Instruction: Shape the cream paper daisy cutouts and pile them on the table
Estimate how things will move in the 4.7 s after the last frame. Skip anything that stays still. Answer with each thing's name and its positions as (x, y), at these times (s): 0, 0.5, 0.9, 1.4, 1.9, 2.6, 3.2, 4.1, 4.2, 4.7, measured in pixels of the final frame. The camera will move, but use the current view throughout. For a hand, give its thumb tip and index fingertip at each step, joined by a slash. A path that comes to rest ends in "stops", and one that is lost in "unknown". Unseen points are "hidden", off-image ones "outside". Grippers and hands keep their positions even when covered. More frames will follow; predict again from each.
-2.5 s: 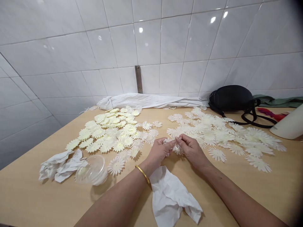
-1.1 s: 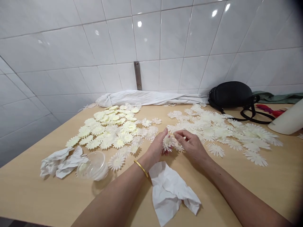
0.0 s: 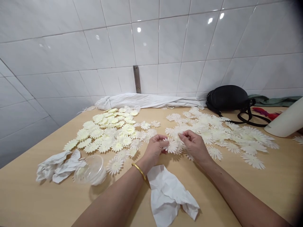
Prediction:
small white paper daisy: (155, 124) (155, 124) (155, 124) (155, 124) (155, 124) (155, 124) (155, 124) (150, 126) (151, 132) hidden
left hand: (172, 141)/(167, 139) (171, 137)/(170, 140) (169, 142)/(166, 138) (167, 140)/(164, 138) (159, 129)/(164, 131) (173, 146)/(172, 145) (168, 143)/(169, 143) (173, 148)/(172, 145) (175, 150)/(174, 148) (178, 150)/(178, 156)
right hand: (179, 135)/(183, 140) (174, 138)/(178, 146) (183, 135)/(182, 137) (176, 140)/(175, 144) (168, 146)/(164, 138) (178, 136)/(176, 130) (162, 125)/(158, 125) (148, 127)/(148, 128) (148, 135)/(147, 132) (172, 132)/(168, 132)

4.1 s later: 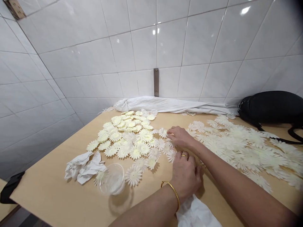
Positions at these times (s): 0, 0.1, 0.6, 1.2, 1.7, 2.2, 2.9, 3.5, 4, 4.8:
layered cream paper daisy: (163, 133) (163, 133) (163, 133) (164, 134) (198, 148) (196, 154) (197, 154) (195, 154) (184, 151) (197, 164)
small white paper daisy: (170, 136) (171, 142) hidden hidden hidden hidden hidden hidden hidden hidden
left hand: (200, 168)/(197, 162) (203, 170)/(201, 166) (208, 173)/(207, 179) (208, 175)/(209, 167) (198, 148)/(196, 152) (196, 151)/(195, 154) (201, 156)/(195, 160) (199, 153)/(195, 155) (187, 150)/(181, 146) (204, 156)/(201, 159)
right hand: (168, 136)/(167, 137) (168, 145)/(167, 141) (197, 146)/(191, 145) (168, 134)/(165, 136) (201, 149)/(204, 149) (198, 153)/(196, 155) (199, 155)/(200, 159) (198, 158)/(196, 159) (201, 153)/(205, 160) (202, 153)/(200, 169)

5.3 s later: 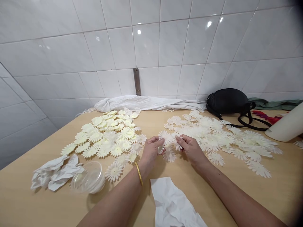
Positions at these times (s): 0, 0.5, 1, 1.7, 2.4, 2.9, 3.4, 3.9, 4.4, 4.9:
layered cream paper daisy: (163, 141) (169, 147) (166, 145) (164, 143) (167, 145) (169, 149) (171, 147) (168, 148) (169, 148) (171, 145)
left hand: (167, 140)/(164, 142) (175, 146)/(170, 148) (168, 148)/(164, 138) (170, 146)/(164, 143) (171, 145)/(168, 147) (173, 140)/(167, 151) (172, 140)/(174, 149) (174, 147)/(173, 148) (171, 141)/(169, 147) (168, 137)/(172, 147)
right hand: (176, 137)/(182, 147) (175, 139)/(173, 142) (180, 135)/(186, 144) (182, 134)/(185, 143) (179, 136)/(187, 145) (173, 141)/(171, 142) (175, 139)/(178, 148) (182, 136)/(184, 145) (178, 137)/(174, 139) (174, 141)/(177, 144)

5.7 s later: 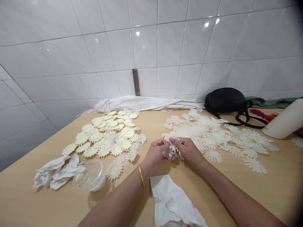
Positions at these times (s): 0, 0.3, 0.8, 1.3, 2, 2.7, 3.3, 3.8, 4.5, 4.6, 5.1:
layered cream paper daisy: (171, 149) (165, 148) (165, 148) (168, 149) hidden hidden hidden hidden hidden hidden hidden
left hand: (173, 143)/(170, 146) (167, 141)/(162, 146) (167, 142)/(163, 147) (166, 146)/(164, 141) (155, 141)/(156, 137) (157, 137)/(161, 137) (154, 129)/(155, 132) (148, 142)/(147, 143) (161, 141)/(161, 144) (168, 141)/(170, 145) (137, 173)/(135, 159)
right hand: (171, 140)/(172, 151) (177, 134)/(182, 143) (177, 135)/(181, 140) (178, 137)/(177, 140) (168, 150)/(163, 143) (168, 150)/(163, 144) (175, 137)/(173, 130) (177, 142)/(176, 142) (175, 140)/(170, 132) (171, 145)/(165, 137) (167, 150)/(161, 145)

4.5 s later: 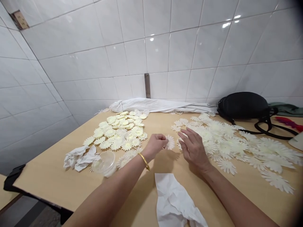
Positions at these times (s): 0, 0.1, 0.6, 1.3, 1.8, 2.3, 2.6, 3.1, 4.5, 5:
yellow-centred paper daisy: hidden hidden hidden hidden hidden (137, 131) (137, 131) (138, 131) (175, 136) (185, 139)
left hand: (167, 141)/(167, 145) (174, 142)/(176, 146) (143, 168)/(142, 155) (160, 147)/(160, 144) (174, 143)/(173, 145) (152, 147)/(156, 149) (167, 138)/(167, 141) (150, 136)/(148, 132) (177, 136)/(177, 140) (116, 163)/(107, 146)
right hand: (181, 141)/(177, 134) (177, 146)/(171, 138) (172, 151)/(167, 146) (182, 143)/(182, 146) (181, 140)/(181, 147) (182, 141)/(180, 139) (182, 141)/(177, 135) (168, 158)/(164, 147) (178, 140)/(174, 131) (181, 137)/(182, 145)

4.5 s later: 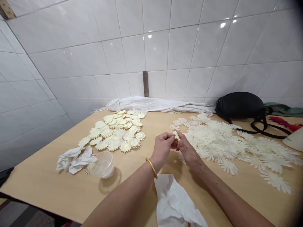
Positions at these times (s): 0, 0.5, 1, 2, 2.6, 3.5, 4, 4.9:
clear plastic cup: (103, 165) (103, 165) (112, 162) stops
yellow-centred paper daisy: (176, 136) (187, 139) (176, 143) (170, 147) (171, 143) (171, 147) (172, 149) (171, 146)
left hand: (178, 136)/(177, 140) (115, 165)/(105, 148) (118, 163)/(117, 155) (169, 158)/(175, 156) (166, 135)/(167, 147) (124, 167)/(116, 167) (129, 160)/(126, 158) (175, 144)/(170, 149)
right hand: (178, 140)/(174, 130) (182, 137)/(183, 145) (177, 143)/(171, 135) (173, 144)/(171, 142) (177, 145)/(174, 139) (175, 142)/(181, 151) stops

